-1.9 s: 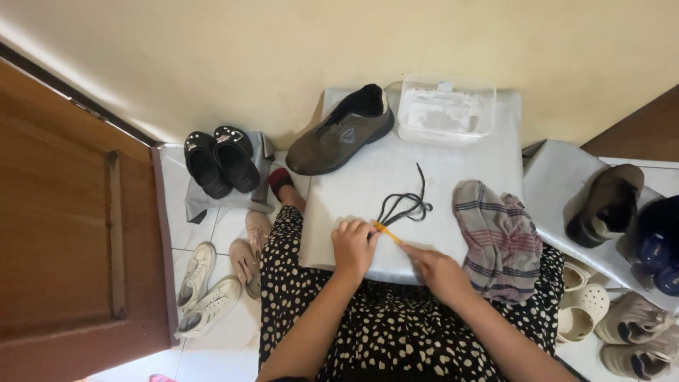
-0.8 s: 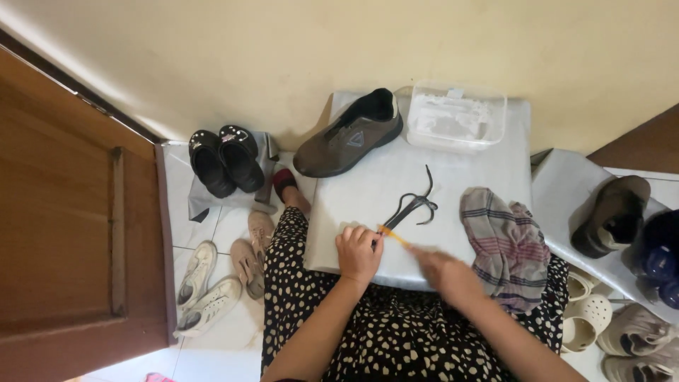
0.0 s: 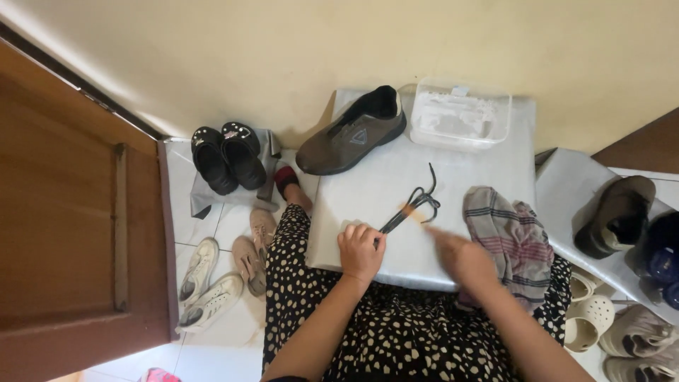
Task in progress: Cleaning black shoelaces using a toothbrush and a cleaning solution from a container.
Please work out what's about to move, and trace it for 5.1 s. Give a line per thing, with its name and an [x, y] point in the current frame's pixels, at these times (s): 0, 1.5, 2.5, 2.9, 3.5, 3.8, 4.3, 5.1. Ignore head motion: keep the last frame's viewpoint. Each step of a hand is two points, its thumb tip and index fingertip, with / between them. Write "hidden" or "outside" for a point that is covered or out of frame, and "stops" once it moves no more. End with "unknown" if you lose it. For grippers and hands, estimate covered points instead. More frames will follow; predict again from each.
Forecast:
black shoelace: [410, 208] [412, 206] [413, 210] [351, 206] [338, 197] [384, 195] [408, 229] [402, 232]
orange toothbrush: [423, 222] [432, 217] [482, 205] [409, 189] [401, 253] [507, 206] [463, 221] [417, 251]
gray and pink plaid cloth: [509, 245] [509, 245] [502, 242] [463, 219] [418, 230] [511, 217] [504, 230] [504, 230]
left hand: [383, 236]/[381, 237] [384, 235]/[381, 237] [397, 226]/[388, 217] [351, 209]/[346, 209] [335, 203]/[329, 203] [380, 200]/[375, 194] [394, 240]/[384, 233] [394, 249]/[387, 243]
right hand: [441, 251]/[430, 232] [446, 244]/[441, 235] [468, 252]/[478, 225] [413, 233]/[409, 208] [430, 265]/[421, 256] [520, 251]/[514, 228] [495, 253]/[483, 240] [440, 267]/[437, 259]

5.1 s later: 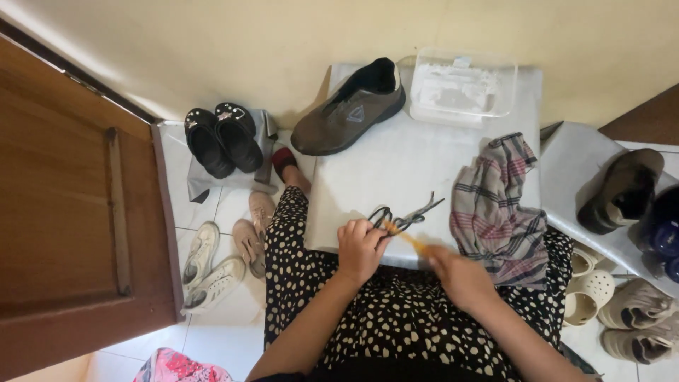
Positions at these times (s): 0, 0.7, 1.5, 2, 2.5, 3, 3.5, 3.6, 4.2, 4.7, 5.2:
orange toothbrush: [412, 241] [418, 230] [410, 237] [442, 210] [411, 234] [421, 227] [433, 214] [404, 243] [437, 213] [409, 237] [419, 229]
right hand: [435, 256]/[432, 248] [436, 258]/[431, 249] [431, 259]/[428, 248] [452, 242]/[443, 223] [435, 259]/[422, 241] [442, 254]/[430, 244] [450, 250]/[443, 239] [434, 261]/[425, 252] [450, 247]/[443, 235] [432, 262]/[419, 248] [439, 255]/[434, 246]

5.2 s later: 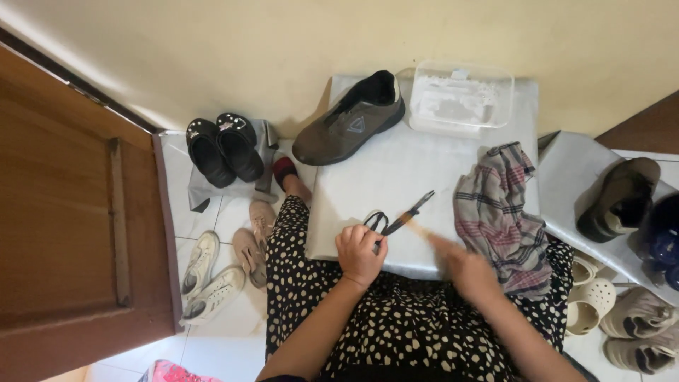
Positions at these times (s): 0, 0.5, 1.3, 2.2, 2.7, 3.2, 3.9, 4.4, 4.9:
black shoelace: [395, 224] [396, 225] [397, 220] [396, 223] [396, 222] [398, 223] [412, 205] [423, 190] [406, 210]
orange toothbrush: [421, 231] [426, 230] [403, 245] [431, 219] [424, 225] [411, 246] [478, 202] stops
left hand: [383, 238]/[380, 240] [385, 238]/[381, 239] [384, 238]/[380, 239] [383, 239]/[379, 241] [384, 239]/[379, 242] [386, 239]/[381, 242] [412, 225]/[404, 217] [430, 191]/[419, 185] [380, 219]/[378, 211]
right hand: [442, 258]/[436, 248] [445, 261]/[440, 252] [432, 269]/[429, 265] [449, 247]/[442, 238] [443, 255]/[438, 249] [435, 264]/[431, 258] [492, 225]/[488, 204] stops

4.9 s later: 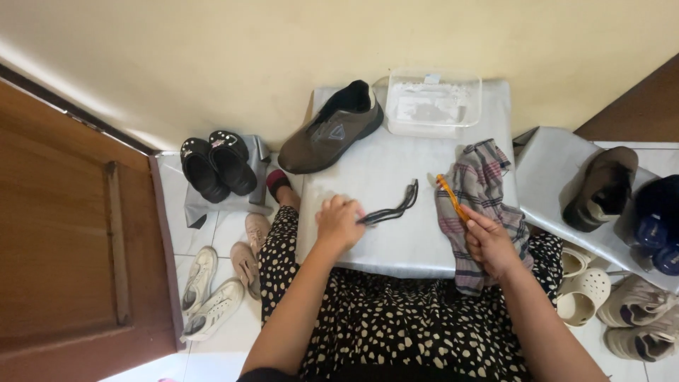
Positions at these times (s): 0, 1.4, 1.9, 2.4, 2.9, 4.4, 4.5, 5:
orange toothbrush: [454, 201] [411, 208] [382, 238] [407, 211] [412, 205] [419, 198] [399, 216] [383, 237]
left hand: [364, 223]/[361, 215] [361, 233]/[357, 236] stops
right hand: [469, 221]/[465, 202] [426, 241]/[417, 223] [413, 256]/[403, 244] [427, 240]/[425, 235] [428, 235]/[421, 224] [436, 234]/[431, 226] [420, 248]/[415, 241] [412, 255]/[408, 251]

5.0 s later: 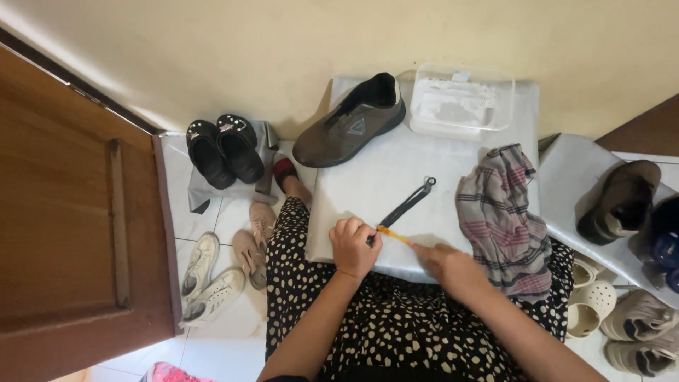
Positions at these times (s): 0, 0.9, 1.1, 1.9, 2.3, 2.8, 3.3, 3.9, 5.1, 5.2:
black shoelace: [401, 209] [403, 210] [402, 207] [403, 209] [403, 209] [403, 209] [401, 212] [402, 211] [421, 196] [427, 192]
orange toothbrush: [400, 238] [438, 201] [394, 238] [403, 234] [406, 234] [439, 208] [424, 215] [424, 216] [482, 199] [483, 199]
left hand: [375, 234]/[372, 236] [376, 235]/[373, 237] [376, 234]/[372, 237] [376, 234]/[373, 236] [375, 235]/[372, 236] [375, 235]/[372, 237] [375, 235]/[372, 236] [375, 234]/[371, 237] [426, 206]/[412, 197] [436, 193]/[425, 189]
right hand: [430, 258]/[426, 254] [446, 236]/[441, 221] [422, 262]/[418, 253] [426, 252]/[417, 241] [429, 254]/[419, 239] [447, 243]/[441, 225] [440, 248]/[439, 243] [440, 248]/[433, 229] [490, 222]/[490, 200] [491, 222]/[491, 200]

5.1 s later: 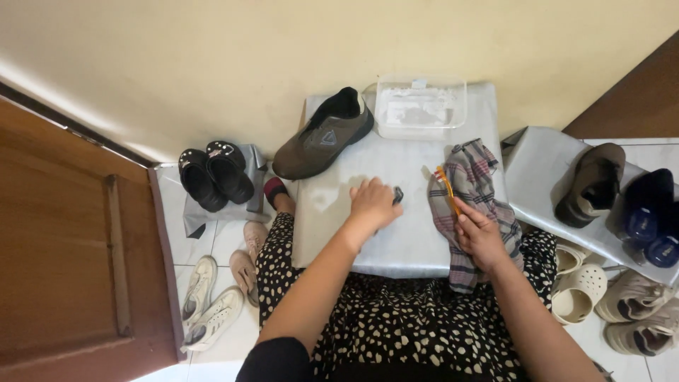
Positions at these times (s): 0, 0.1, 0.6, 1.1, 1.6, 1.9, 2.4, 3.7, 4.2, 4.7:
black shoelace: [394, 197] [397, 193] [384, 210] stops
orange toothbrush: [451, 195] [451, 195] [451, 194] [386, 233] [402, 213] [394, 222] [406, 209] [385, 233] [403, 215] [404, 206]
left hand: [399, 207]/[387, 200] [404, 193]/[396, 191] [373, 226]/[365, 213] [370, 231]/[363, 227] stops
right hand: [461, 216]/[459, 195] [462, 216]/[459, 196] [461, 216]/[458, 196] [414, 250]/[401, 238] [419, 239]/[407, 223] [414, 244]/[409, 233] [422, 240]/[412, 225] [410, 251]/[398, 236] [418, 241]/[408, 222] [424, 237]/[412, 221]

